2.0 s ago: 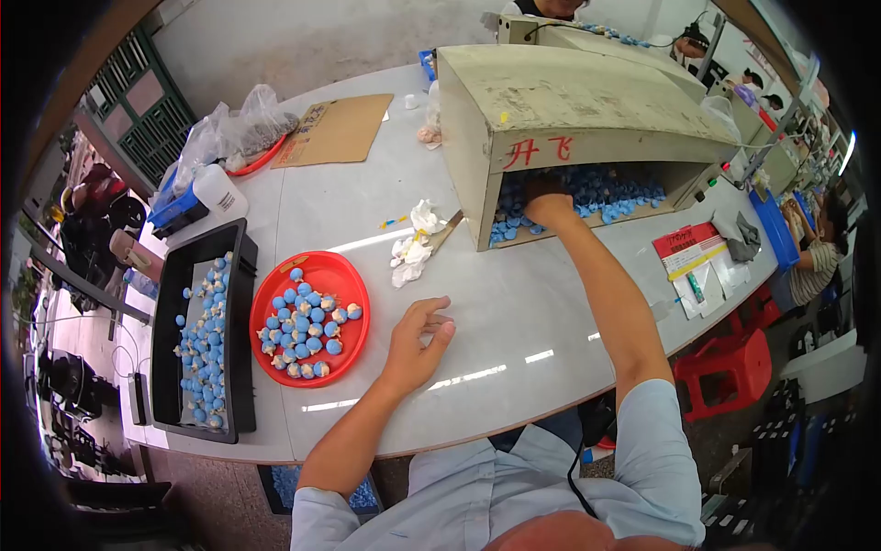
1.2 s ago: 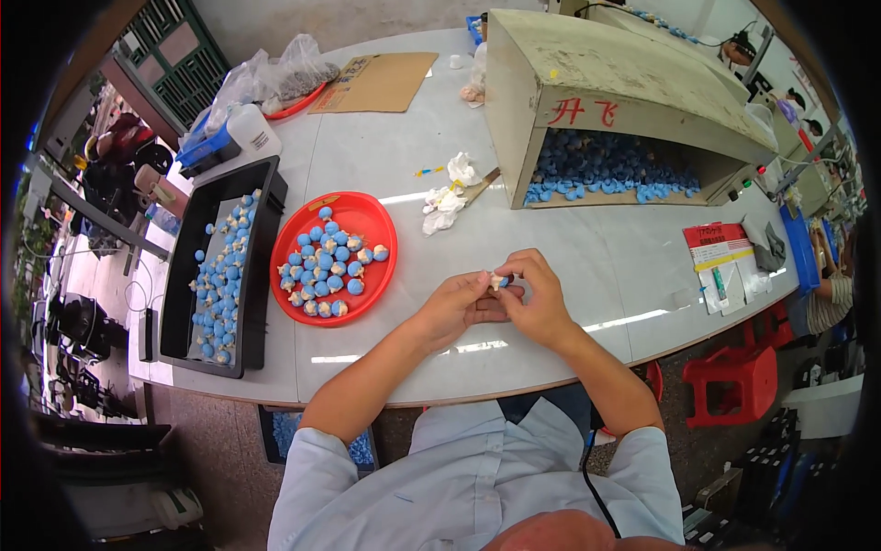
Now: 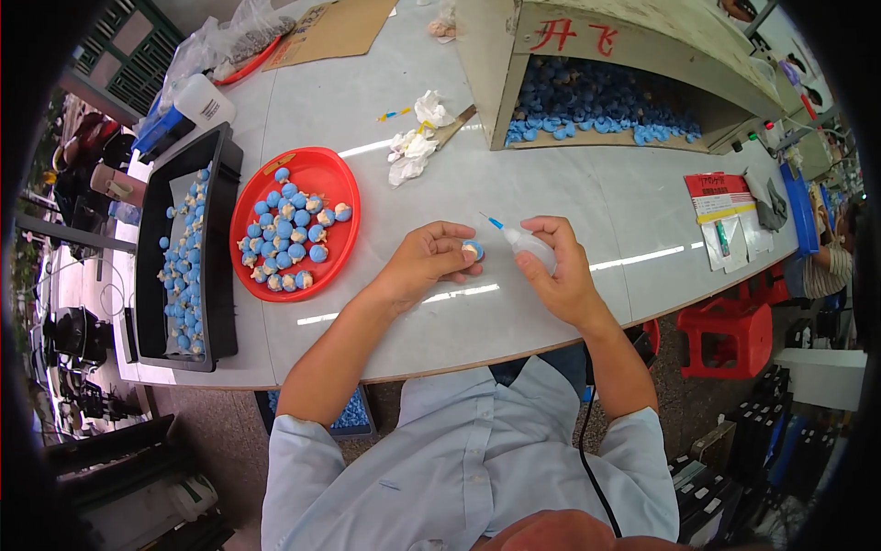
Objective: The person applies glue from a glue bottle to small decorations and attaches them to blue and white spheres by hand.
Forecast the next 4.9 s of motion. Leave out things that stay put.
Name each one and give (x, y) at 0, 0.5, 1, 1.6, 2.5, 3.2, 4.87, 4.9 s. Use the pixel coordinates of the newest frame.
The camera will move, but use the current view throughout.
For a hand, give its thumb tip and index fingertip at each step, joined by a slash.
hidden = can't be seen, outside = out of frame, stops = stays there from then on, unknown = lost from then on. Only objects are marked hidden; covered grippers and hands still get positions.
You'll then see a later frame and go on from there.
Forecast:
blue and white sphere: (472, 251) (482, 269) (480, 268) (475, 262) (473, 261) (474, 261) (470, 254) (471, 254)
small glue bottle with blue nozzle: (531, 248) (531, 278) (524, 277) (526, 284) (528, 286) (525, 282) (599, 239) (608, 237)
left hand: (473, 249)/(477, 240) (482, 271)/(488, 258) (481, 272)/(485, 258) (479, 263)/(479, 254) (475, 262)/(478, 251) (477, 265)/(479, 252) (475, 269)/(472, 242) (474, 268)/(471, 242)
right hand: (521, 252)/(522, 232) (522, 281)/(525, 260) (510, 280)/(515, 261) (507, 282)/(514, 266) (508, 285)/(517, 269) (506, 280)/(513, 264) (586, 246)/(597, 222) (595, 240)/(606, 219)

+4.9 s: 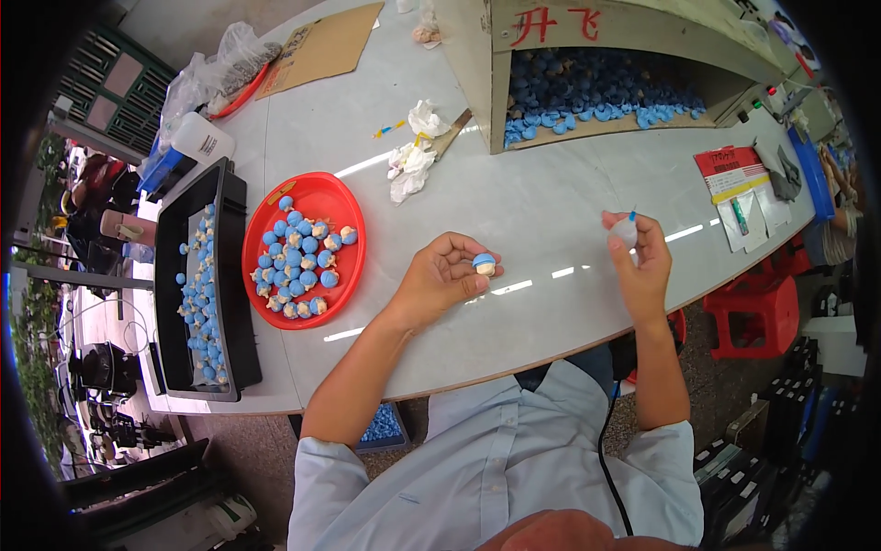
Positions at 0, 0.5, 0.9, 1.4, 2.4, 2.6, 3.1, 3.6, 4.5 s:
blue and white sphere: (485, 263) (493, 262) (480, 254) (465, 232) (478, 231) (480, 229) (485, 234) stops
small glue bottle with blue nozzle: (624, 233) (703, 221) (693, 225) stops
small blue decoration piece: hidden hidden hidden (524, 182) (485, 225) (493, 220) (487, 233) stops
left hand: (489, 278)/(484, 250) (493, 268)/(496, 252) (483, 258)/(482, 243) (468, 236)/(467, 227) (468, 226)/(476, 223) (464, 227)/(477, 223) (472, 229)/(484, 226) (476, 231)/(485, 226) (478, 233)/(487, 229)
right hand: (612, 236)/(621, 212) (693, 217)/(706, 212) (618, 179)/(618, 169) (528, 177)/(523, 164) (492, 235)/(487, 215) (499, 229)/(494, 209) (496, 237)/(486, 222) (500, 236)/(488, 223) (500, 241)/(490, 228)

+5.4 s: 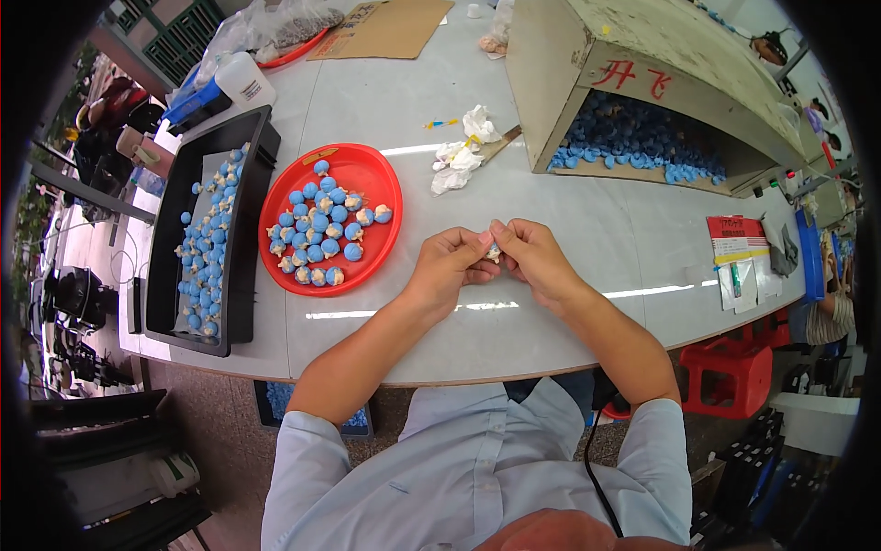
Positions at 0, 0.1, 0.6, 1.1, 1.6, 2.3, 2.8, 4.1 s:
blue and white sphere: (493, 251) (493, 253) (495, 257) (494, 251) (498, 256) (499, 250) (488, 226) (494, 232)
left hand: (487, 232)/(490, 243) (487, 235)/(489, 246) (490, 239)/(493, 248) (488, 231)/(493, 245) (491, 239)/(495, 248) (495, 233)/(498, 242) (490, 227)/(483, 214) (485, 239)/(491, 220)
right hand: (493, 219)/(500, 248) (492, 223)/(503, 251) (497, 227)/(515, 254) (498, 222)/(507, 247) (499, 225)/(510, 252) (504, 220)/(515, 245) (503, 220)/(495, 219) (507, 232)/(503, 225)

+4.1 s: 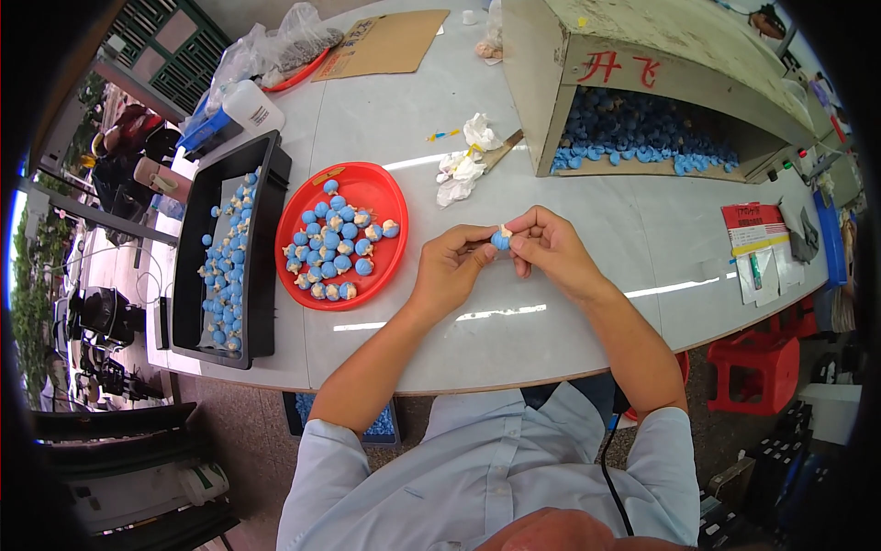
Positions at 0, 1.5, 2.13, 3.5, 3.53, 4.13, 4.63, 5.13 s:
left hand: (492, 247)/(498, 227) (498, 254)/(503, 239) (498, 253)/(501, 238) (496, 235)/(502, 253) (497, 237)/(502, 252) (503, 246)/(503, 241) (502, 243)/(503, 239) unknown

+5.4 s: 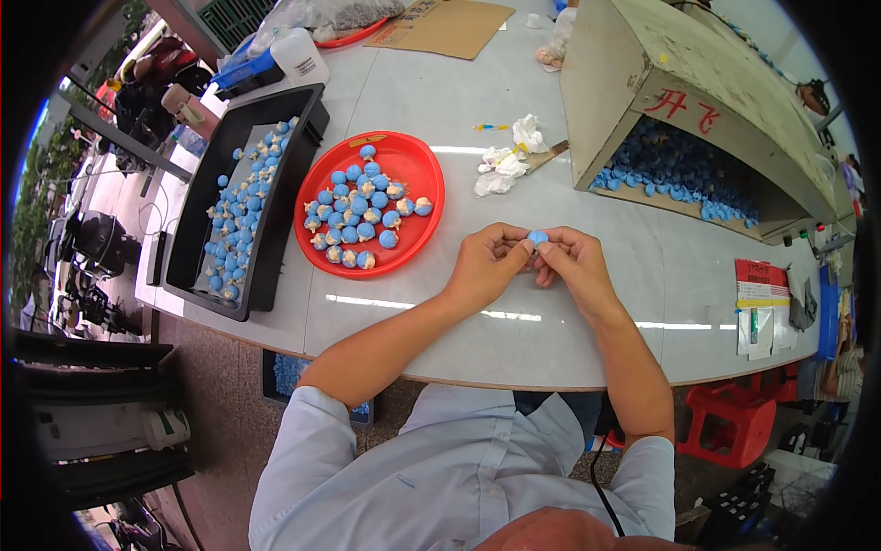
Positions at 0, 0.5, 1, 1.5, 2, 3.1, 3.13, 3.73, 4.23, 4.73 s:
blue and white sphere: (537, 240) (534, 237) (381, 195) hidden hidden hidden hidden hidden hidden hidden
small blue decoration piece: (537, 237) (533, 234) (381, 195) hidden hidden hidden hidden hidden hidden hidden
clear plastic water bottle with blue label: (191, 141) (191, 141) (191, 141) (191, 141) (191, 141) (120, 172) (119, 180) (412, 427) (480, 363) (497, 331)
blue bottle cap: (179, 129) (179, 129) (179, 129) (179, 129) (179, 129) (91, 172) (88, 180) (380, 403) (446, 348) (465, 309)
left hand: (529, 239)/(530, 236) (538, 235)/(532, 231) (408, 186)/(393, 191) (360, 160)/(341, 136) (192, 158)/(173, 165) (100, 174)/(89, 169) (96, 180)/(88, 169) (383, 421)/(388, 382) (462, 357)/(446, 324) (486, 294)/(429, 296)
right hand: (542, 243)/(532, 241) (538, 251)/(543, 225) (540, 235)/(543, 217) (538, 237)/(541, 222) (482, 334)/(506, 264) (468, 352)/(487, 277) (469, 351)/(489, 276) (413, 438)/(412, 352) (453, 373)/(498, 295) (476, 341)/(525, 281)

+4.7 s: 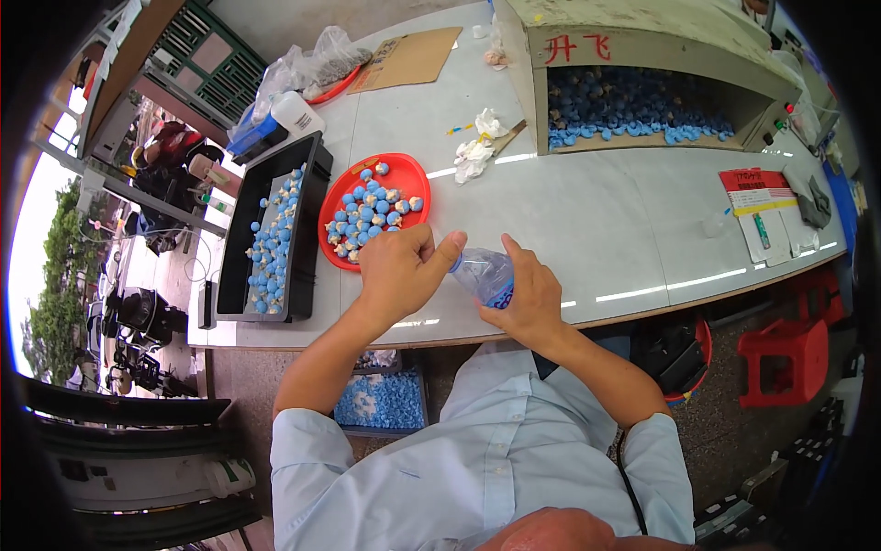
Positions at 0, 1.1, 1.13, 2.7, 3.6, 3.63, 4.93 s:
clear plastic water bottle with blue label: (486, 275) (567, 273) (565, 281) (494, 348) (549, 236) (555, 226) (550, 221)
blue bottle cap: (453, 260) (466, 246) stops
left hand: (468, 246)/(426, 261) (448, 268)/(451, 236) (431, 277)/(441, 245) (420, 347)/(439, 336) (425, 330)/(435, 326) (424, 331)/(433, 324) (368, 385)/(417, 365)
right hand: (484, 302)/(507, 235) (544, 309)/(568, 242) (543, 317)/(564, 248) (510, 358)/(496, 324) (531, 276)/(545, 221) (534, 264)/(550, 213) (441, 389)/(438, 380)

